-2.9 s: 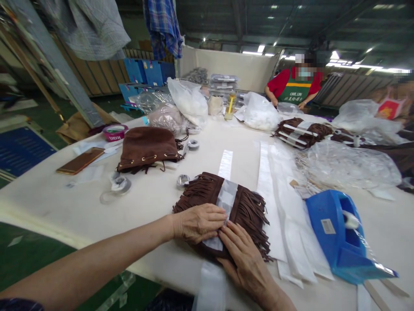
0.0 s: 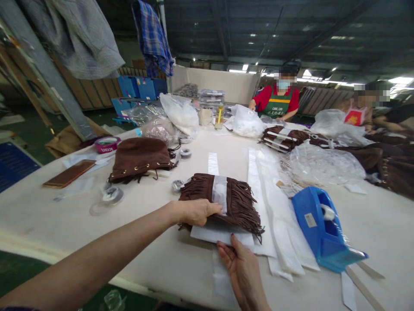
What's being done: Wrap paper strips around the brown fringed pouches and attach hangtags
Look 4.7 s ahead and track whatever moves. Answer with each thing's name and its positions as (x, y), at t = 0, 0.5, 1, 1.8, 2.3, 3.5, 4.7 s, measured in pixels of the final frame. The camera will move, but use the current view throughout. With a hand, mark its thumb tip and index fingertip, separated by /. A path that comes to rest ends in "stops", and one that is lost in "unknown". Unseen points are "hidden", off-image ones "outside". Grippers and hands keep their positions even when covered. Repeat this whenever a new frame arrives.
white rectangular foam pad: (221, 235) (230, 232) (226, 234) stops
left hand: (205, 218)/(224, 220) (209, 228)/(222, 218) (208, 237)/(223, 217) stops
right hand: (233, 235)/(234, 238) (223, 226)/(225, 228) (225, 242)/(225, 242) (236, 266)/(231, 254) (238, 302)/(225, 283) (230, 272)/(219, 258) (230, 255)/(219, 253)

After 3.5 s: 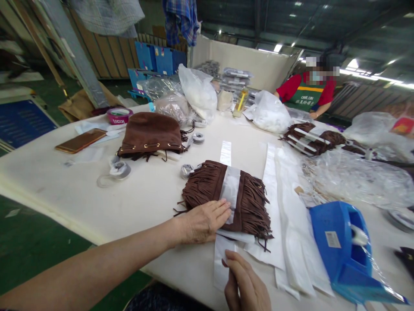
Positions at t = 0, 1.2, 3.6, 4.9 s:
left hand: (215, 234)/(232, 214) (215, 232)/(231, 213) (216, 234)/(227, 224) (229, 219)/(233, 214)
right hand: (233, 276)/(224, 262) (235, 258)/(223, 253) (234, 254)/(221, 247) (233, 202)/(229, 216)

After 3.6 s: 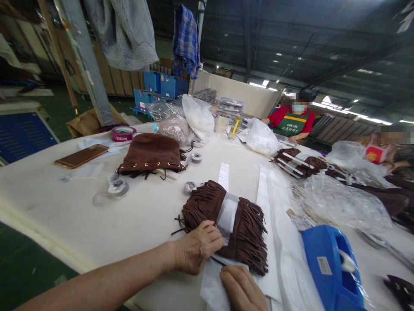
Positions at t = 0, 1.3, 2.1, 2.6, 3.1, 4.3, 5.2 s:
piece of clear tape: hidden hidden hidden hidden (365, 289) hidden (225, 221)
left hand: (211, 259)/(223, 248) (226, 242)/(229, 236) (224, 242)/(228, 232) (223, 241)/(229, 232) (223, 241)/(230, 234) (222, 244)/(229, 232) (226, 247)/(229, 237)
right hand: (230, 280)/(218, 273) (229, 224)/(225, 239) (231, 223)/(228, 236) (300, 249)/(302, 251) (367, 292)/(366, 301) unknown

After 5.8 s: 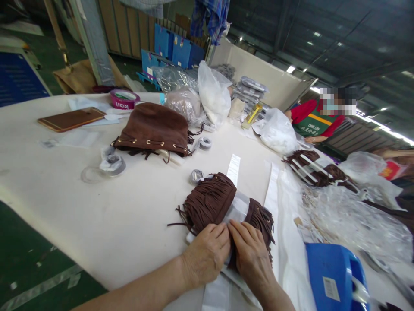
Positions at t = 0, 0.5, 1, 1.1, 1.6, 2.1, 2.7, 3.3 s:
brown fringed pouch: (228, 221) (228, 221) (230, 224) (230, 227) (227, 229) (224, 218) (214, 205) (207, 206)
translucent white paper strip: (237, 213) (239, 216) (234, 229) (234, 233) (242, 238) (254, 212) (251, 189) (242, 186)
coiled paper-wrapped strap: (197, 176) (197, 176) (197, 176) (197, 176) (195, 179) (193, 181) (194, 168) (208, 161)
left hand: (228, 251)/(231, 240) (227, 247)/(226, 249) (214, 253)/(217, 224) (216, 265)/(217, 230) (200, 181)/(207, 177) (187, 187)/(196, 180) (184, 169)/(198, 166) (207, 160)/(212, 162)
right hand: (240, 239)/(226, 225) (233, 243)/(218, 230) (240, 259)/(249, 251) (240, 259)/(247, 249) (249, 242)/(248, 231) (260, 210)/(259, 197) (219, 182)/(214, 177) (213, 176)/(208, 177)

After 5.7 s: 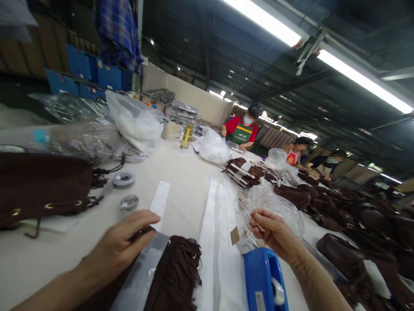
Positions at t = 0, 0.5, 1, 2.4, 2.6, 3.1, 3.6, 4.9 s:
brown hangtag with string: (235, 236) (171, 268) (117, 253) (126, 222) (123, 221) (125, 222) (124, 225) (126, 229)
left hand: (150, 231)/(159, 222) (169, 255)/(175, 262) (111, 252)/(110, 258) (123, 219)/(127, 213) (122, 219)/(126, 212) (121, 220)/(124, 212) (121, 220)/(125, 213) (127, 220)/(131, 215)
right hand: (254, 215)/(253, 217) (169, 270)/(165, 260) (109, 254)/(119, 264) (128, 220)/(132, 228) (125, 220)/(130, 225) (131, 221)/(133, 223) (128, 224)/(131, 226) (124, 229)/(128, 236)

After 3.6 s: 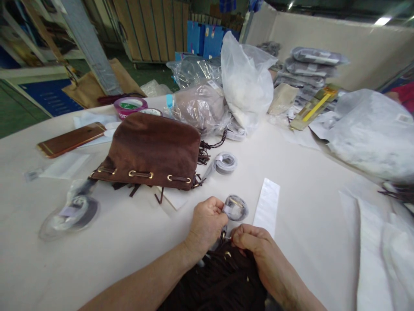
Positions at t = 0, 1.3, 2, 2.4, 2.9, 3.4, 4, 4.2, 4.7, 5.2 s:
coiled paper-wrapped strap: (235, 208) (236, 211) (233, 221) stops
brown hangtag with string: (229, 238) (227, 239) (228, 241) (228, 241) (223, 233) (225, 234) (215, 236) (212, 232) (217, 229) (217, 228)
left hand: (222, 220)/(226, 213) (226, 222)/(231, 217) (218, 242)/(220, 247) (220, 244)/(221, 244) (217, 245)/(219, 243) (219, 243)/(222, 246) (206, 224)/(206, 231) (205, 222)/(205, 231) (213, 232)/(220, 221) (214, 233)/(220, 232)
right hand: (235, 242)/(238, 248) (226, 241)/(228, 251) (227, 244)/(228, 250) (227, 243)/(230, 251) (220, 234)/(228, 249) (223, 233)/(229, 249) (224, 237)/(227, 243) (218, 238)/(216, 239) (218, 234)/(217, 238) (218, 233)/(218, 236)

